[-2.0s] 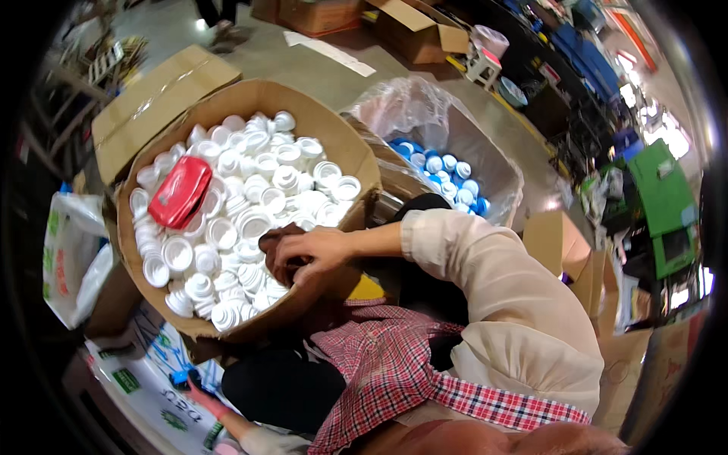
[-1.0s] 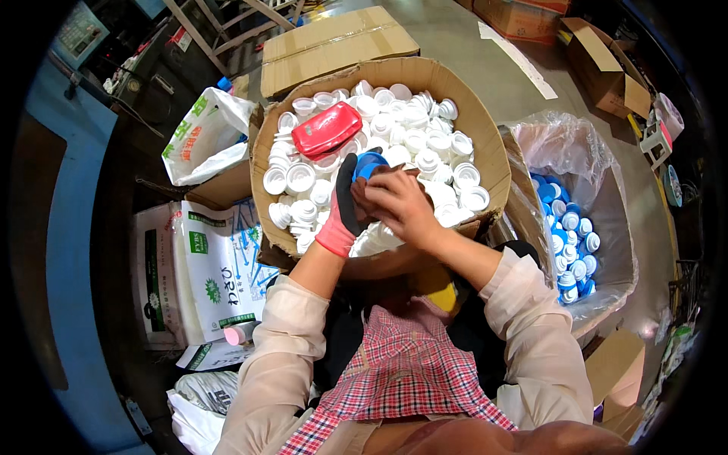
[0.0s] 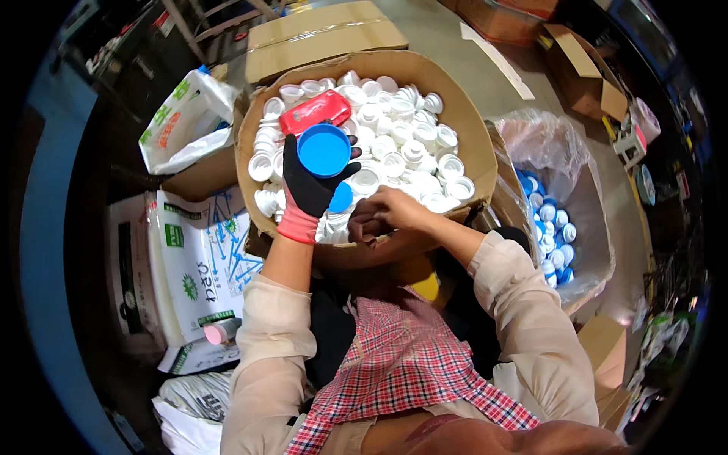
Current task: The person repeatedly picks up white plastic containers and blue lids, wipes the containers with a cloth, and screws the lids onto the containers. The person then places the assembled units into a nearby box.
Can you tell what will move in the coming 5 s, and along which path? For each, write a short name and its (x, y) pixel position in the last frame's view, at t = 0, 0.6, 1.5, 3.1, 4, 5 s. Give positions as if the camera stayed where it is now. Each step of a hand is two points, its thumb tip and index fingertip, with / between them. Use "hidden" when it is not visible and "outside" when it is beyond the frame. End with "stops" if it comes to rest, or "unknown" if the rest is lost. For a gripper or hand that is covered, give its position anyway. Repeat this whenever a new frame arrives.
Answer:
brown cloth: (367, 224) (375, 224) (436, 173) (377, 222) (401, 223) (401, 223)
blue plastic lid: (324, 150) (310, 206) (333, 210) stops
blue plastic lid: (339, 198) (347, 195) (421, 183) (344, 148) (375, 176) (379, 163)
white ribbed plastic container: hidden hidden hidden (385, 190) (414, 181) (447, 164)
left hand: (288, 135)/(333, 127) (351, 209)/(339, 181) (425, 214)/(413, 149) (321, 142)/(334, 125) (325, 145)/(387, 140) (330, 138)/(387, 130)
right hand: (381, 219)/(364, 207) (394, 219)/(374, 211) (428, 173)/(422, 150) (386, 206)/(378, 181) (431, 193)/(432, 167) (461, 192)/(447, 142)

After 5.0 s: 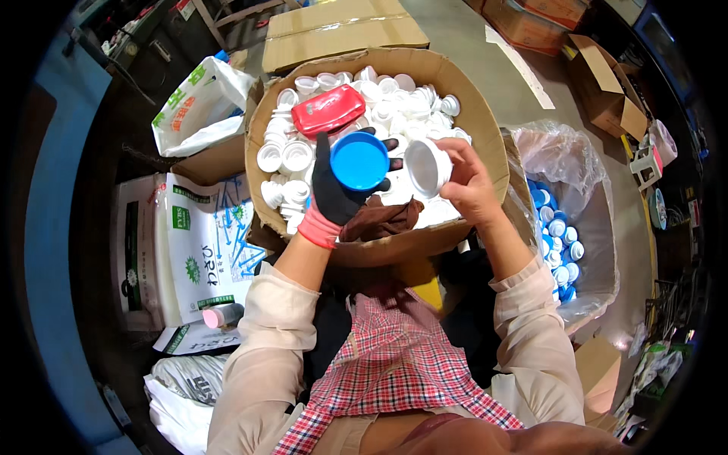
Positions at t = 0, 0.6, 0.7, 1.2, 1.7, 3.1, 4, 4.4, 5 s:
blue plastic lid: (309, 204) (309, 204) (309, 204) (309, 204) (309, 204) hidden (342, 146) (334, 152) (359, 165)
blue plastic lid: (359, 162) (369, 178) (368, 178) (374, 179) (400, 166) (531, 234) hidden hidden hidden
white ribbed plastic container: (428, 167) (388, 180) (388, 180) (386, 182) (401, 179) (528, 235) hidden hidden hidden
white ribbed plastic container: hidden hidden hidden hidden hidden hidden hidden (408, 152) (409, 189)
left hand: (316, 134)/(374, 129) (358, 175)/(393, 148) (366, 172)/(390, 148) (404, 213)/(376, 149) (393, 191)/(393, 161) (314, 213)/(326, 194) (318, 134)/(352, 117) (296, 129)/(342, 116) (325, 138)/(368, 138)
right hand: (438, 196)/(431, 144) (406, 207)/(387, 169) (410, 208)/(386, 172) (411, 207)/(383, 174) (411, 196)/(410, 151) (535, 237)/(536, 240) (411, 173)/(401, 159) (407, 149)/(414, 147) (423, 212)/(399, 186)

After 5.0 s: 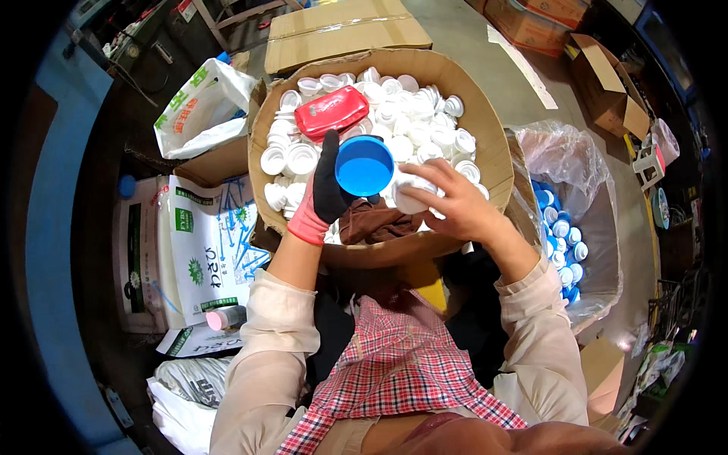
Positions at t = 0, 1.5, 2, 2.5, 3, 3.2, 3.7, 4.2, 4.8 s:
blue plastic lid: (364, 167) (380, 175) (387, 164) (398, 159) (544, 183) (571, 249) hidden hidden hidden
white ribbed plastic container: (414, 191) (397, 179) (393, 178) (400, 173) (539, 190) (570, 250) hidden hidden hidden
white container with blue lid: hidden hidden hidden hidden hidden (536, 230) (536, 230) (537, 225) (520, 225)
left hand: (329, 140)/(372, 140) (376, 180)/(399, 145) (402, 189)/(402, 144) (383, 182)/(380, 159) (406, 199)/(411, 178) (413, 241)/(422, 206) (404, 242)/(412, 212) (395, 246)/(407, 212) (395, 246)/(406, 212)
right hand: (429, 214)/(405, 188) (401, 208)/(403, 161) (402, 202)/(406, 146) (409, 190)/(411, 147) (543, 204)/(555, 186) (575, 244)/(575, 250) (572, 246)/(575, 253) (539, 226)/(539, 223) (524, 228)/(524, 227)

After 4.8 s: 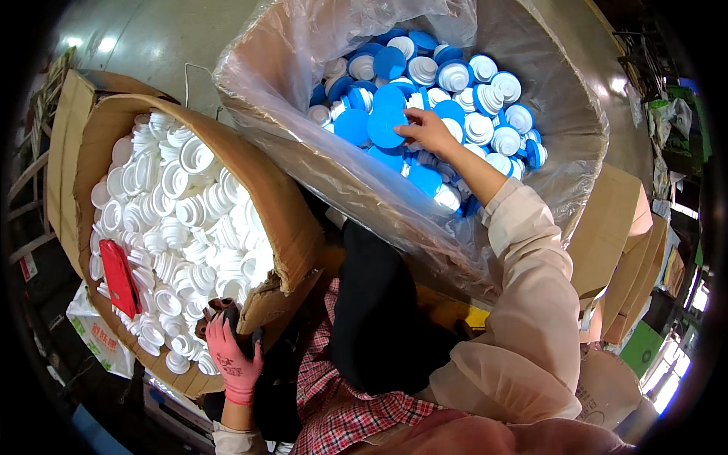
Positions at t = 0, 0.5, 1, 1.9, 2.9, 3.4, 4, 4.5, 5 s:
white container with blue lid: (389, 63) (389, 63) (390, 63) (401, 81) (389, 63) stops
white container with blue lid: hidden hidden hidden hidden (465, 200) (466, 177) (424, 165) (448, 136) (446, 134)
right hand: (395, 129)/(397, 117) (354, 134)/(366, 115) (395, 73)/(410, 53) (409, 89)/(410, 71) (463, 189)/(459, 182) (478, 191)/(472, 198) (431, 178)/(427, 148) (464, 156)/(466, 129) (513, 150)/(519, 124)

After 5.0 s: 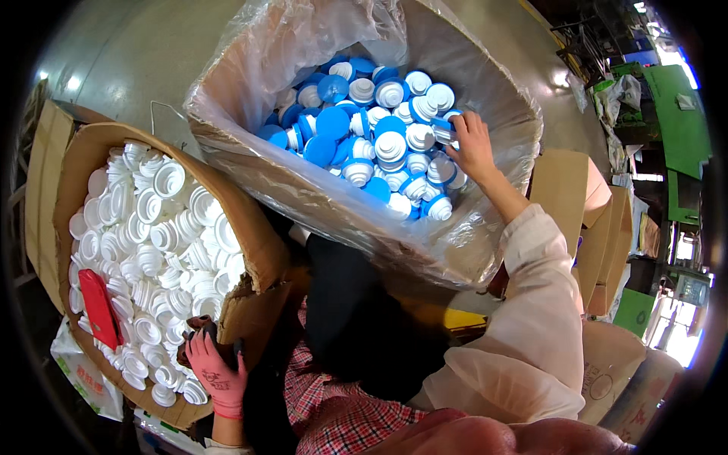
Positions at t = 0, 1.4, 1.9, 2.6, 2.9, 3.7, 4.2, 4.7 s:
white container with blue lid: hidden hidden (414, 152) (527, 331) (542, 451) (403, 150) (419, 183) (419, 183)
plastic-lined cardboard box: (366, 136) (366, 136) (366, 136) (366, 136) (366, 136) (366, 136) (366, 136) (391, 180)
left hand: (236, 353)/(205, 331) (236, 346)/(208, 327) (239, 341)/(209, 324) (233, 334)/(206, 318) (233, 332)/(206, 317) (236, 340)/(208, 326) (233, 348)/(205, 329) (230, 348)/(202, 330)
right hand: (452, 150)/(453, 124) (452, 147)/(438, 130) (400, 161)/(388, 128) (524, 209)/(453, 189) (547, 296)/(464, 293) (388, 153)/(377, 138) (388, 209)/(380, 187) (411, 299)/(407, 284)

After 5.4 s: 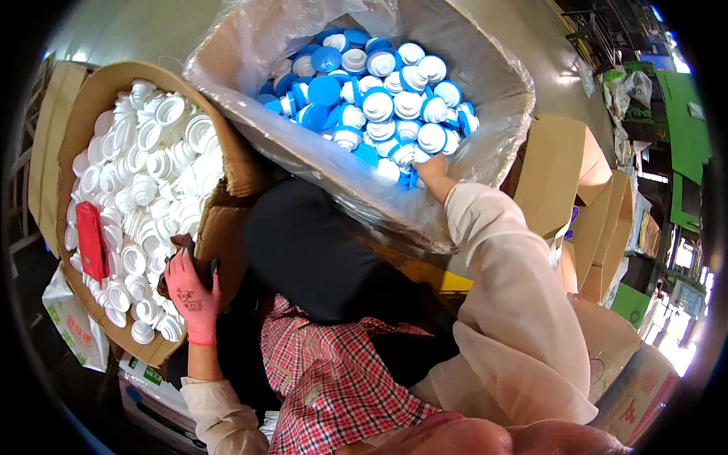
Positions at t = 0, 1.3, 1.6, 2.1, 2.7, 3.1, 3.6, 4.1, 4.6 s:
white container with blue lid: (425, 162) (374, 302) (379, 318) (379, 310) (429, 128) (418, 157) hidden hidden hidden
left hand: (210, 269)/(186, 249) (338, 338)/(335, 282) (341, 357)/(342, 302) (342, 350)/(345, 291) (306, 335)/(313, 291) (212, 365)/(216, 337) (201, 400)/(194, 381) (166, 379)/(164, 378) (136, 382)/(126, 393)
right hand: (411, 164)/(436, 159) (412, 308)/(398, 325) (407, 322)/(413, 335) (408, 315)/(418, 322) (427, 167)/(436, 127) (411, 164)/(422, 154) (400, 84)/(400, 79) (202, 298)/(186, 303) (214, 315)/(202, 295)

